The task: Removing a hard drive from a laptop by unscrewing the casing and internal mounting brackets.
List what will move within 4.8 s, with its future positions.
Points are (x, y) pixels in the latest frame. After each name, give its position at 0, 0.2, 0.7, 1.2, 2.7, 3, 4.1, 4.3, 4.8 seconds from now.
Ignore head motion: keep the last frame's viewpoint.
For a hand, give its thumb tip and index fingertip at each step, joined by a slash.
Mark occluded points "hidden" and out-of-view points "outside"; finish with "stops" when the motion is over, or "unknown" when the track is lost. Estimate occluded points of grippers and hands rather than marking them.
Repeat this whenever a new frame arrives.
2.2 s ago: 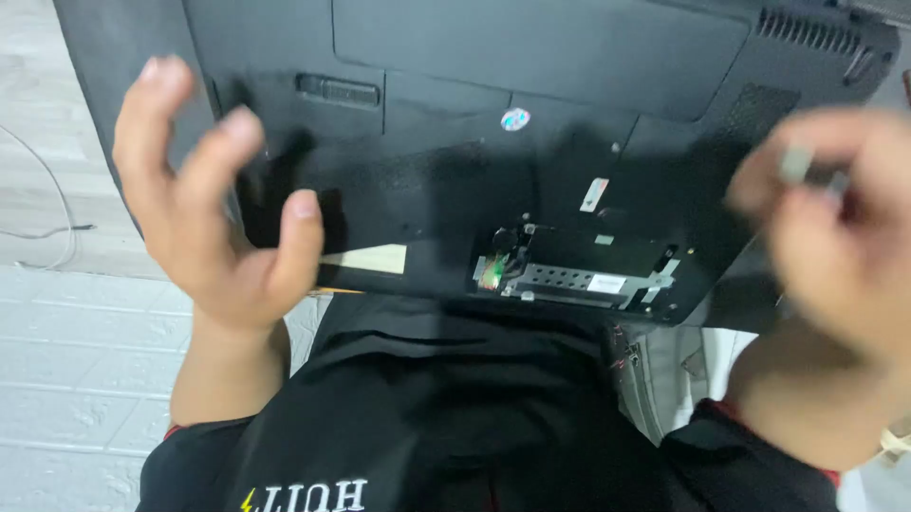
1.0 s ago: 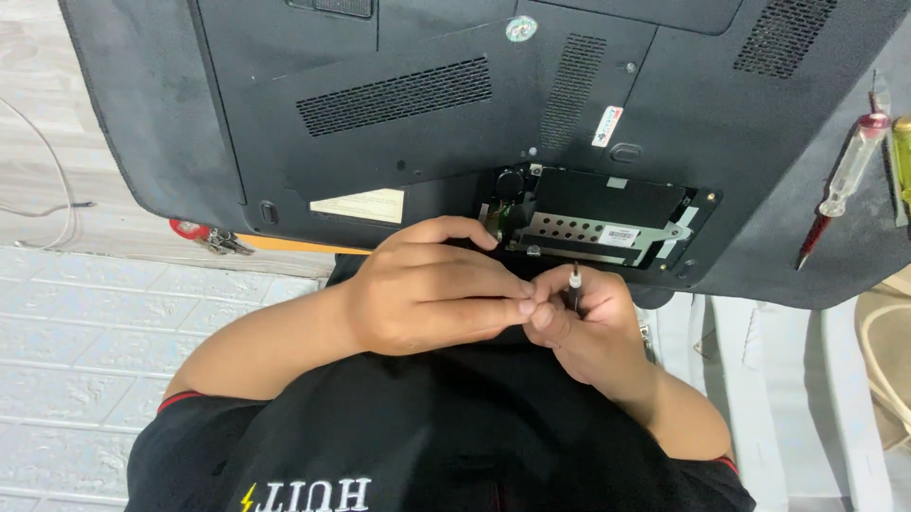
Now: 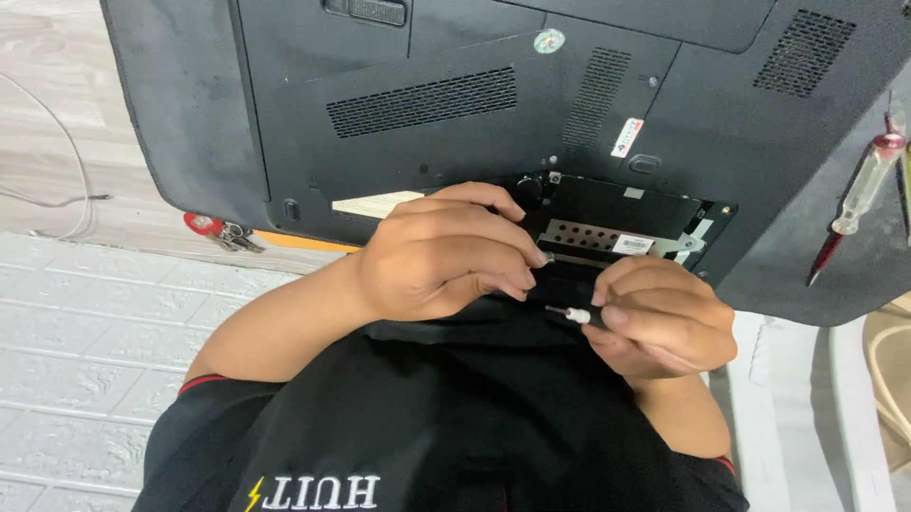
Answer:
black laptop: (562, 102) (562, 102) (562, 102) (562, 102) (562, 102) (562, 102) (529, 143) (525, 148) (523, 156)
black precision screwdriver with blue cap: (598, 320) (597, 318) (597, 312) (602, 308) (717, 299) (827, 341) (708, 331) (706, 329) (690, 358)
left hand: (524, 284)/(528, 279) (524, 283)/(531, 279) (525, 279)/(537, 277) (520, 252)/(542, 255) (499, 266)/(510, 259) (391, 241)/(376, 190) (343, 236)/(218, 129) (350, 232)/(225, 140) (346, 223)/(246, 146)
right hand: (583, 321)/(607, 314) (594, 324)/(601, 304) (591, 311)/(600, 296) (591, 307)/(601, 294) (746, 306)/(797, 315) (816, 332)/(837, 322) (658, 279)/(785, 293) (669, 270)/(783, 294) (629, 299)/(682, 286)

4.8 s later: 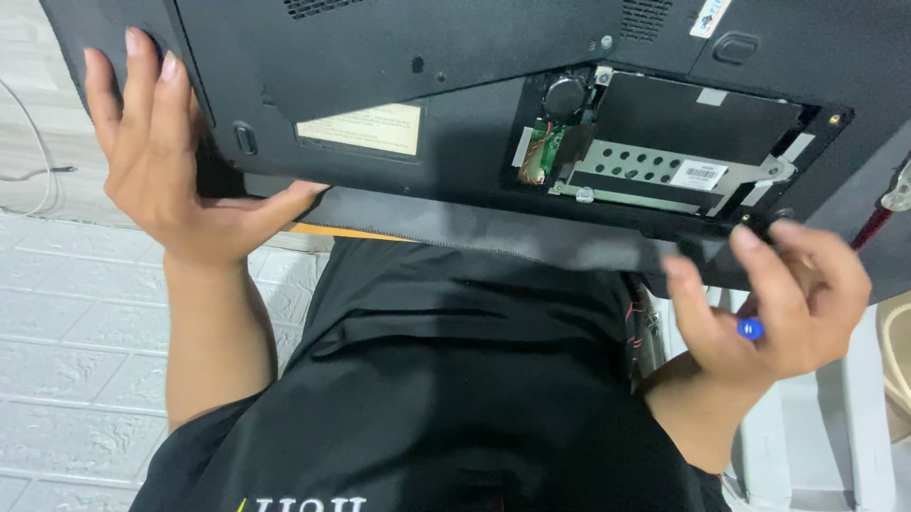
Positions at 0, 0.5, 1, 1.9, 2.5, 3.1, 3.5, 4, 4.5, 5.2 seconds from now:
black laptop: (541, 78) (543, 55) (545, 59) (535, 64) (534, 71) (527, 76) stops
black precision screwdriver with blue cap: (750, 323) (692, 260) (691, 246) (593, 258) (623, 282) (714, 268) (688, 244) (719, 250) (717, 247) (658, 257)
left hand: (323, 176)/(178, 73) (320, 182)/(187, 82) (319, 186)/(188, 84) (323, 188)/(192, 82) (320, 188)/(193, 81) (356, 217)/(194, 109) (476, 231)/(503, 215) (510, 206)/(540, 196) (501, 209)/(535, 202) (496, 207)/(521, 204)
right hand: (671, 255)/(741, 236) (621, 176)/(645, 177) (625, 171)/(642, 184) (596, 184)/(576, 204) (576, 203)/(585, 201) (776, 352)/(736, 278) (747, 282)/(719, 242) (667, 242)/(748, 246) (807, 296)/(746, 242) (620, 265)/(664, 271)

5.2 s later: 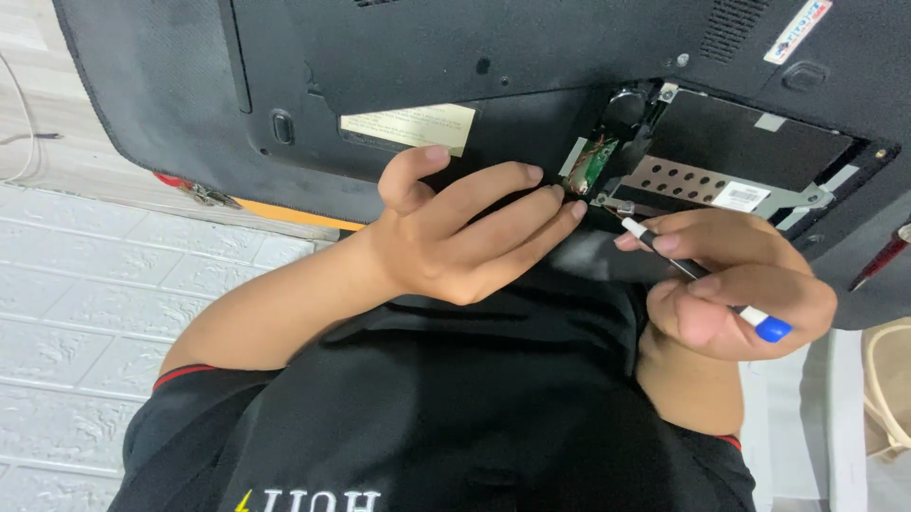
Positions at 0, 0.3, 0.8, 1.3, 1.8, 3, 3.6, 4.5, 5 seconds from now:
black precision screwdriver with blue cap: (695, 270) (690, 269) (626, 231) (623, 272) hidden (654, 296) (630, 262) (647, 272) (793, 332)
left hand: (544, 209)/(569, 208) (544, 209)/(569, 208) (553, 216)/(566, 220) (630, 296)/(643, 249) (643, 257)/(650, 240) (626, 280)/(647, 263) (575, 240)/(641, 277) (541, 196)/(596, 259) (412, 207)/(454, 207)
right hand: (653, 275)/(700, 285) (654, 275)/(694, 286) (625, 284)/(636, 267) (586, 278)/(703, 321) (667, 279)/(706, 234) (600, 333)/(730, 322) (574, 298)/(755, 342) (626, 312)/(711, 288) (904, 374)/(839, 297)

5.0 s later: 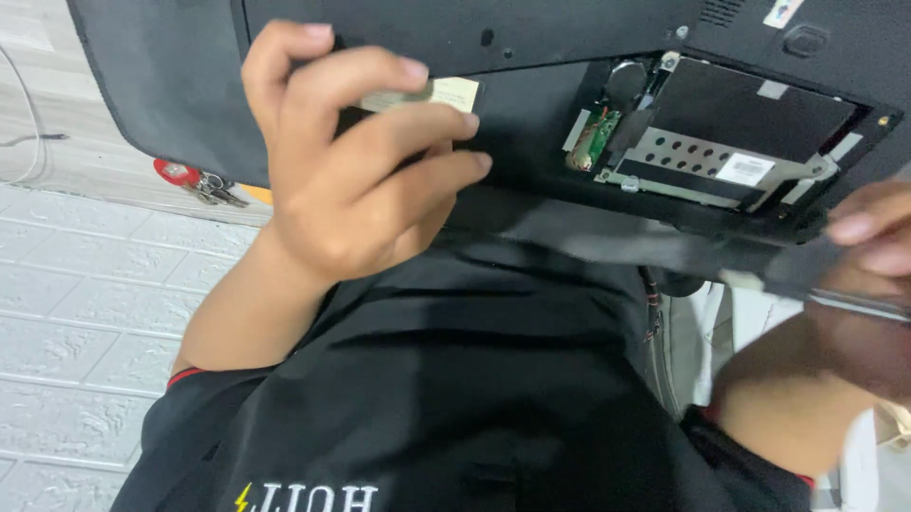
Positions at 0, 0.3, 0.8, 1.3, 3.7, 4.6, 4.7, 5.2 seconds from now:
black laptop: (576, 64) (567, 68) (550, 62) (550, 67) outside stops
black precision screwdriver with blue cap: (811, 296) (797, 320) hidden hidden hidden (890, 291) (888, 290) hidden
black vented drive bay cover: (484, 21) (484, 21) (484, 21) (484, 21) outside (752, 184) (748, 187) (698, 168)
left hand: (442, 146)/(480, 155) (454, 182)/(492, 165) (457, 169)/(489, 167) (455, 171)/(489, 168) (533, 120)/outside (722, 215)/(757, 172) (714, 213)/(750, 173) (716, 212)/(752, 167)
right hand: outside/(857, 258) (726, 301)/(751, 291) (650, 183)/(631, 177) (663, 154)/(629, 184) outside (810, 234)/(857, 214) (802, 232)/(853, 212) (792, 208)/(805, 196)

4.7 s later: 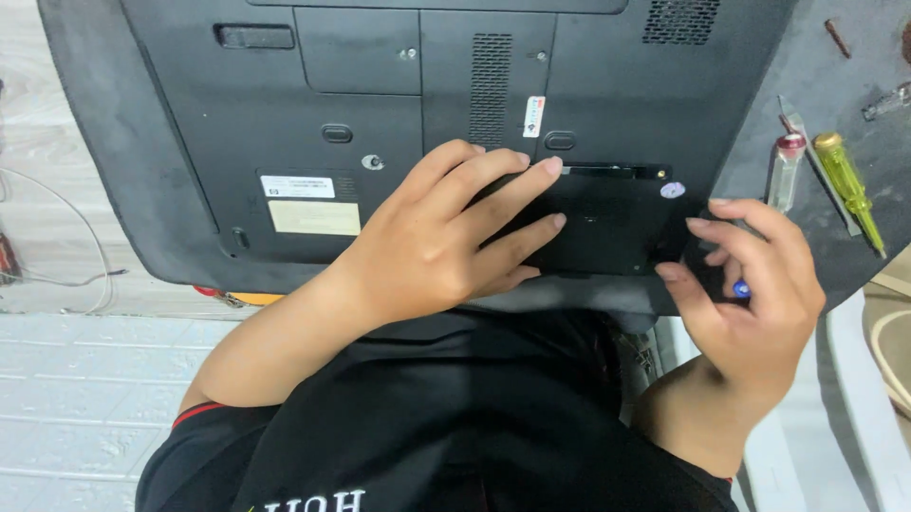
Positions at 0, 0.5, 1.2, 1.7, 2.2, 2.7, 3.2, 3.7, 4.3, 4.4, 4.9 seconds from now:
black precision screwdriver with blue cap: (742, 289) hidden hidden hidden hidden (716, 277) (716, 298) (734, 312) stops
black vented drive bay cover: (584, 225) (562, 214) (552, 214) (551, 217) (553, 217) (571, 218) (579, 221) (596, 214) (620, 227) (629, 232) (588, 222)
left hand: (549, 249)/(551, 218) (544, 249)/(550, 213) (498, 256)/(502, 195) (454, 267)/(452, 172) (461, 258)/(480, 199) (537, 246)/(558, 210) (569, 280)/(669, 227) (619, 214)/(666, 198) (624, 171)/(663, 146) (646, 162)/(658, 151) (594, 215)/(628, 200)
right hand: (663, 251)/(697, 228) (652, 233)/(657, 221) (613, 258)/(659, 194) (617, 264)/(664, 212) (621, 260)/(639, 218) (612, 268)/(721, 183) (646, 255)/(679, 225) (662, 260)/(694, 246) (672, 264)/(703, 252) (671, 262)/(699, 256) (669, 260)/(696, 255)

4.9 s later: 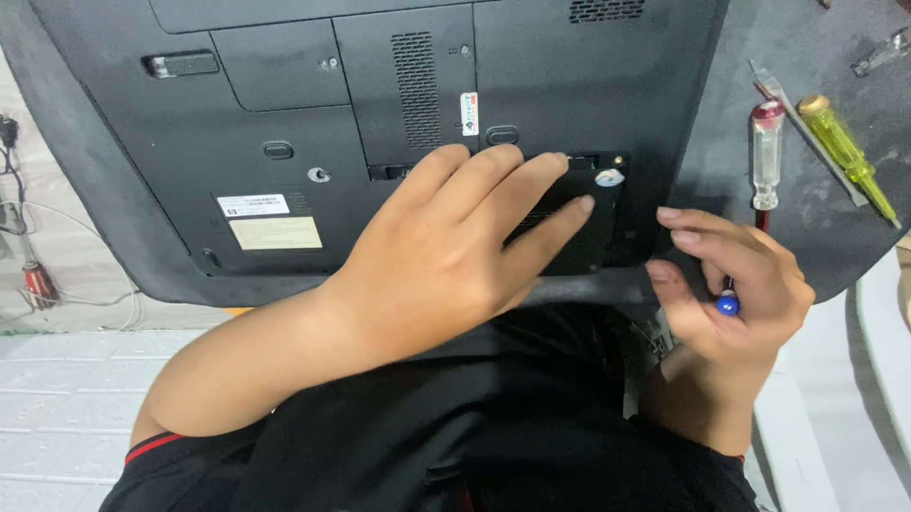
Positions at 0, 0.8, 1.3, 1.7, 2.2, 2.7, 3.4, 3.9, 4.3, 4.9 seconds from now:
black precision screwdriver with blue cap: (727, 300) (703, 301) (703, 299) (703, 297) (704, 295) (731, 321) (693, 381) (720, 413) (751, 450) (759, 374)
black vented drive bay cover: (548, 220) (545, 214) (543, 213) (543, 214) (545, 211) (559, 239) (564, 282) (558, 352) (543, 365) (537, 355)
left hand: (544, 216)/(580, 197) (578, 255)/(590, 191) (569, 240)/(596, 188) (559, 265)/(595, 195) (573, 221)/(604, 198) (562, 313)/(603, 242) (547, 366)/(599, 270) (539, 438)/(623, 355) (510, 435)/(608, 348) (451, 379)/(579, 333)
right hand: (651, 252)/(679, 245) (635, 247)/(658, 237) (610, 255)/(613, 241) (595, 255)/(609, 237) (609, 256)/(644, 231) (633, 299)/(657, 270) (609, 352)/(625, 348) (631, 402)/(671, 386) (627, 387)/(688, 385) (655, 339)/(668, 293)

